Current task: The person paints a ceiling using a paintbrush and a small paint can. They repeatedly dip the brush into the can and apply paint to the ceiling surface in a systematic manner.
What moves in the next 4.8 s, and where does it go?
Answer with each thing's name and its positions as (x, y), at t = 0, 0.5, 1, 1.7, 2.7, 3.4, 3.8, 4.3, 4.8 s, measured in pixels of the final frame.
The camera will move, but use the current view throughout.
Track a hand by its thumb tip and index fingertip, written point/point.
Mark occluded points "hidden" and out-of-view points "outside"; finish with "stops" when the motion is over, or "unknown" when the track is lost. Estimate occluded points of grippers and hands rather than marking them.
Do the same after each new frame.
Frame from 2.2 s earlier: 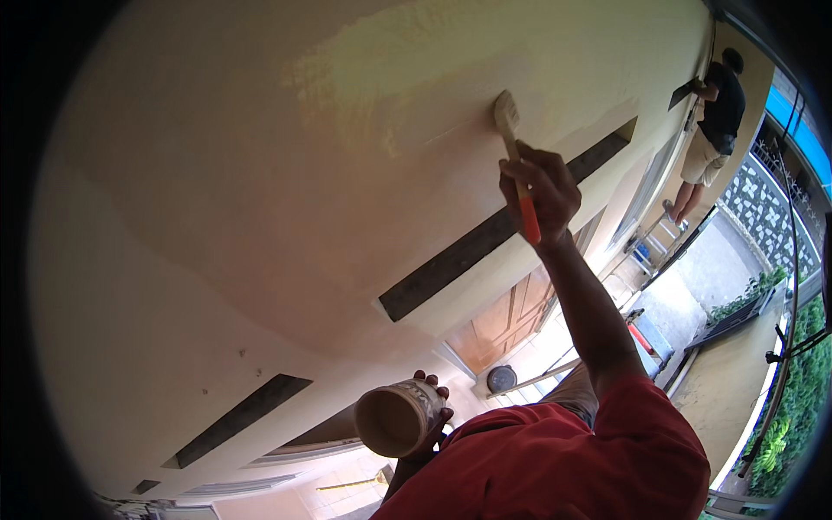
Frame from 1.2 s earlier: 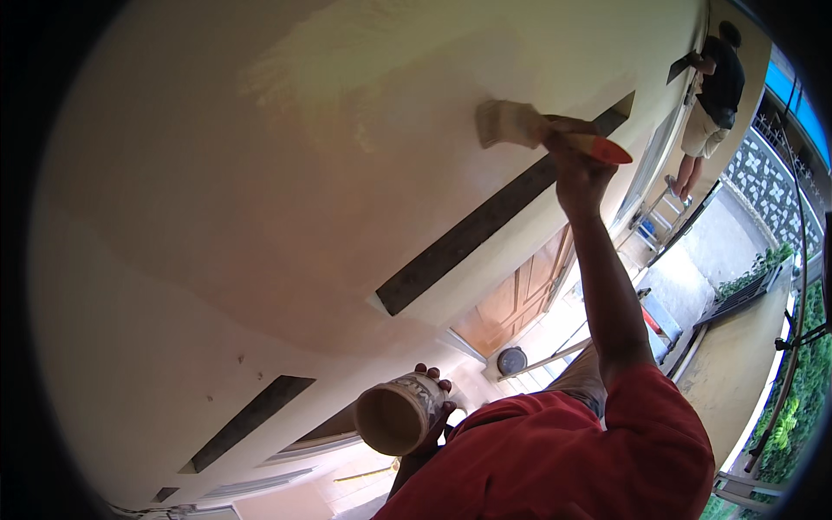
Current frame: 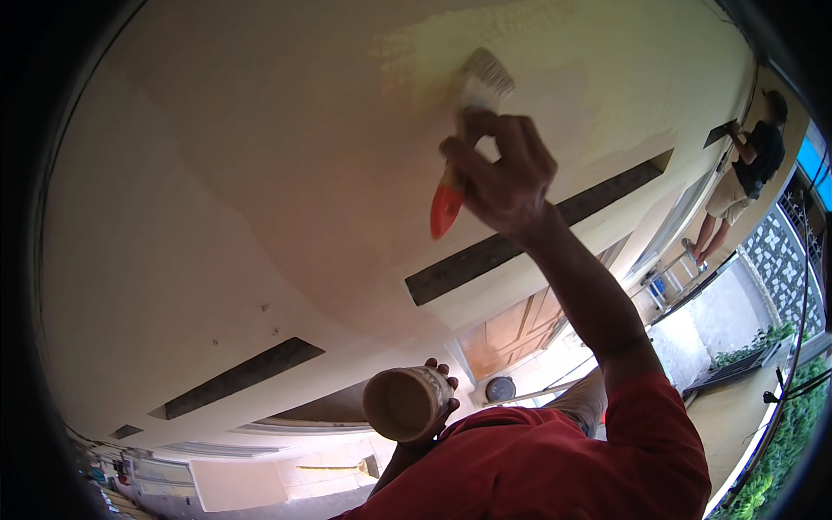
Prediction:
paintbrush with orange-tipped handle: (468, 134) (541, 48) (436, 195) (575, 49) (495, 17) (421, 67) (454, 65) (492, 74) (416, 49)
right hand: (457, 156)/(453, 150) (498, 45)/(502, 32) (432, 216)/(434, 219) (568, 43)/(573, 37) (463, 25)/(464, 10) (421, 104)/(442, 88) (440, 80)/(452, 77) (477, 77)/(473, 78) (387, 73)/(377, 55)

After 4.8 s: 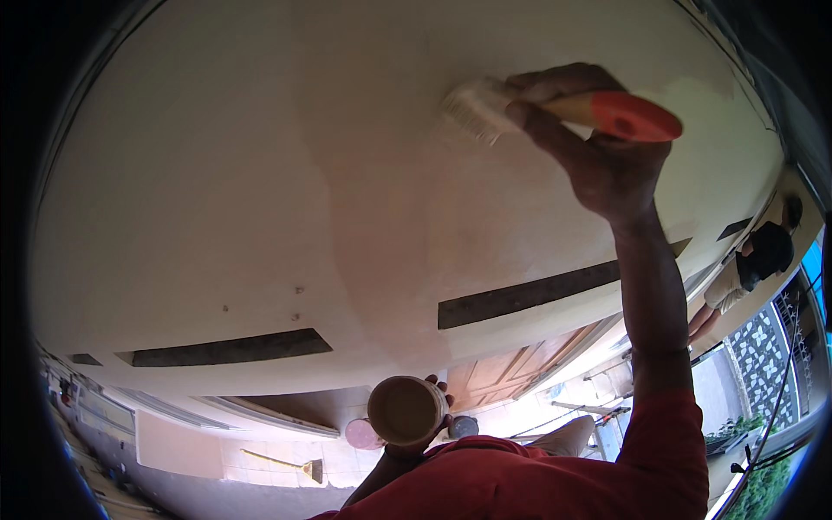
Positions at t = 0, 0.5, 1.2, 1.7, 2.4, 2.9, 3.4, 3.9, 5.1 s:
paintbrush with orange-tipped handle: (553, 110) (446, 290) (433, 130) (511, 42) (534, 52) (447, 198) (586, 63) outside outside
left hand: (386, 393)/(432, 379) (427, 390)/(449, 378) (390, 393)/(429, 379) (393, 392)/(432, 379) (386, 393)/(425, 379) (381, 394)/(422, 380) (387, 398)/(425, 382) (399, 391)/(432, 376) (392, 402)/(429, 384)
right hand: (519, 118)/(525, 103) (441, 307)/(446, 301) (418, 163)/(416, 163) (494, 55)/(492, 56) (497, 60)/(503, 64) (438, 219)/(454, 230) (551, 74)/(558, 77) (447, 28)/(459, 22) outside

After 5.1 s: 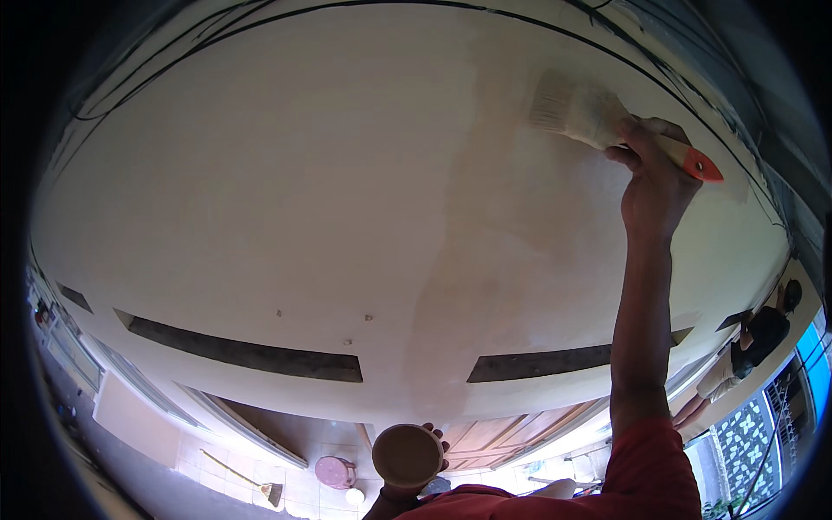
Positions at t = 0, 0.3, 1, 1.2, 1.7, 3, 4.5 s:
paintbrush with orange-tipped handle: (627, 130) (609, 148) (560, 178) (616, 117) (485, 321) (595, 275) (520, 450)
small round paint can: (407, 455) (402, 454) (410, 446) (412, 449) (404, 452) (399, 457) (427, 456)
left hand: (387, 436)/(425, 427) (384, 436)/(424, 427) (397, 429)/(432, 421) (395, 430)/(434, 422) (394, 434)/(426, 426) (386, 437)/(428, 427) (428, 428)/(467, 439)
right hand: (627, 127)/(635, 123) (600, 154)/(600, 144) (550, 193)/(552, 189) (605, 124)/(600, 122) (492, 321)/(490, 317) (583, 272)/(593, 267) (512, 454)/(519, 446)

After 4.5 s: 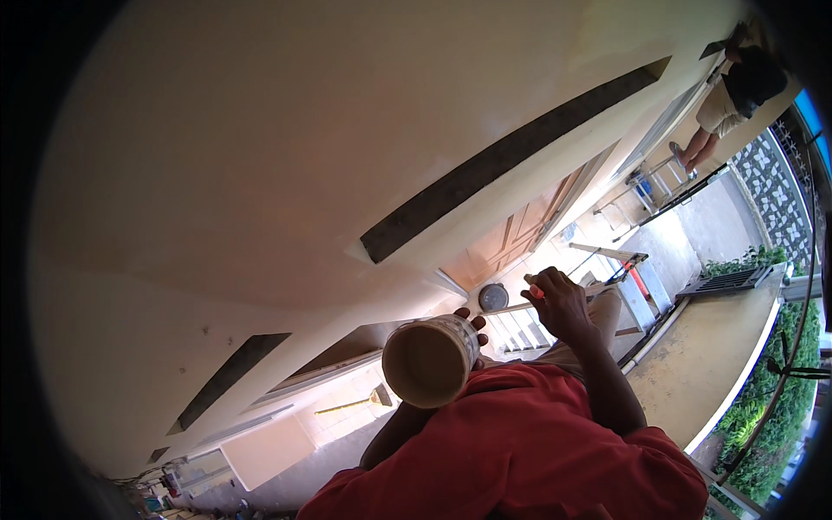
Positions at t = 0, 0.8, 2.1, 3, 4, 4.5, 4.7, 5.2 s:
paintbrush with orange-tipped handle: (534, 286) (492, 303) (516, 282) (550, 250) (462, 329) (449, 327) (442, 328) (451, 324)
small round paint can: (430, 360) (435, 362) (454, 341) (450, 337) (443, 331) stops
left hand: (411, 327)/(463, 310) (430, 317)/(467, 302) (429, 326)/(448, 306) (426, 328)/(448, 306) (403, 327)/(425, 307) (378, 324)/(409, 299) (375, 326)/(409, 299) (394, 339)/(421, 300)
right hand: (527, 295)/(531, 283) (496, 321)/(496, 306) (510, 281)/(515, 278) (567, 246)/(566, 239) (478, 349)/(478, 320) (443, 336)/(438, 320) (433, 337)/(425, 319) (437, 335)/(432, 321)

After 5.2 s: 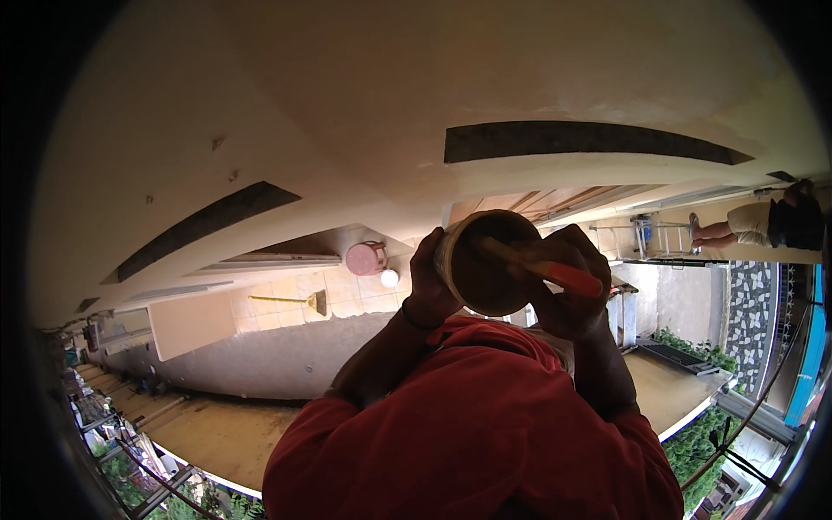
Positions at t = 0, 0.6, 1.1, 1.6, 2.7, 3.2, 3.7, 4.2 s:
paintbrush with orange-tipped handle: (536, 264) (583, 252) (571, 250) (584, 209) (756, 97) hidden hidden hidden
small round paint can: (489, 263) (490, 257) (473, 243) (476, 233) (453, 250) (445, 256) stops
left hand: (441, 252)/(481, 225) (427, 230)/(482, 219) (504, 275)/(491, 224) (482, 235)/(496, 208) (434, 232)/(488, 224) (425, 239)/(477, 229) (416, 242)/(470, 231) (409, 242)/(466, 229)
right hand: (509, 268)/(522, 252) (586, 259)/(603, 233) (598, 235)/(583, 232) (629, 197)/(608, 203) unknown

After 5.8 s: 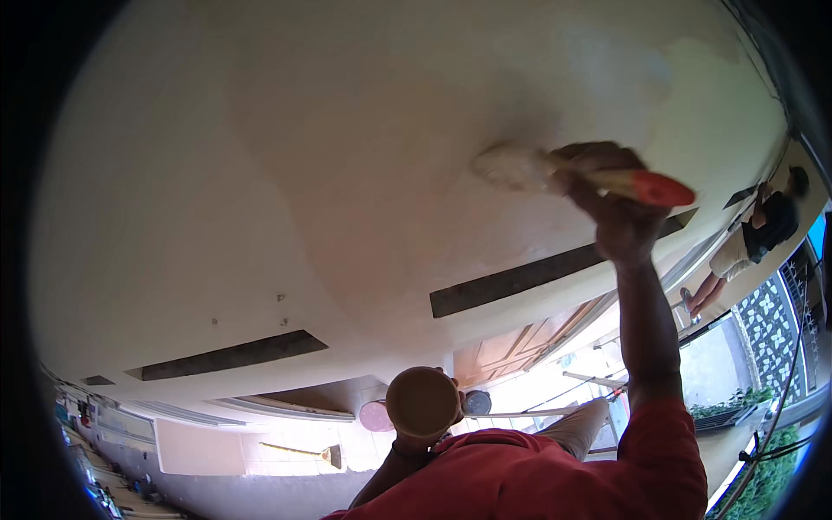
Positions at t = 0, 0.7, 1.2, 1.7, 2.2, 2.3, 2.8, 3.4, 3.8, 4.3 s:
paintbrush with orange-tipped handle: (575, 177) (494, 287) (486, 262) (528, 277) (486, 304) (439, 343) (474, 241) (504, 147) (468, 132) (549, 163)
small round paint can: (422, 402) (407, 406) (400, 410) (380, 425) (375, 423) (376, 425) (386, 422) stops
left hand: (406, 390)/(439, 373) (384, 392)/(419, 373) (375, 394)/(418, 373) (366, 404)/(402, 379) (370, 402)/(399, 378) (368, 400)/(400, 377) (373, 403)/(405, 378) (362, 402)/(399, 378) stops
right hand: (515, 247)/(518, 233) (484, 295)/(485, 288) (476, 279)/(473, 274) (518, 279)/(529, 268) (472, 310)/(476, 301) (431, 349)/(431, 344) (456, 257)/(459, 251) (465, 164)/(469, 140) (448, 139)/(454, 118) (523, 161)/(531, 147)

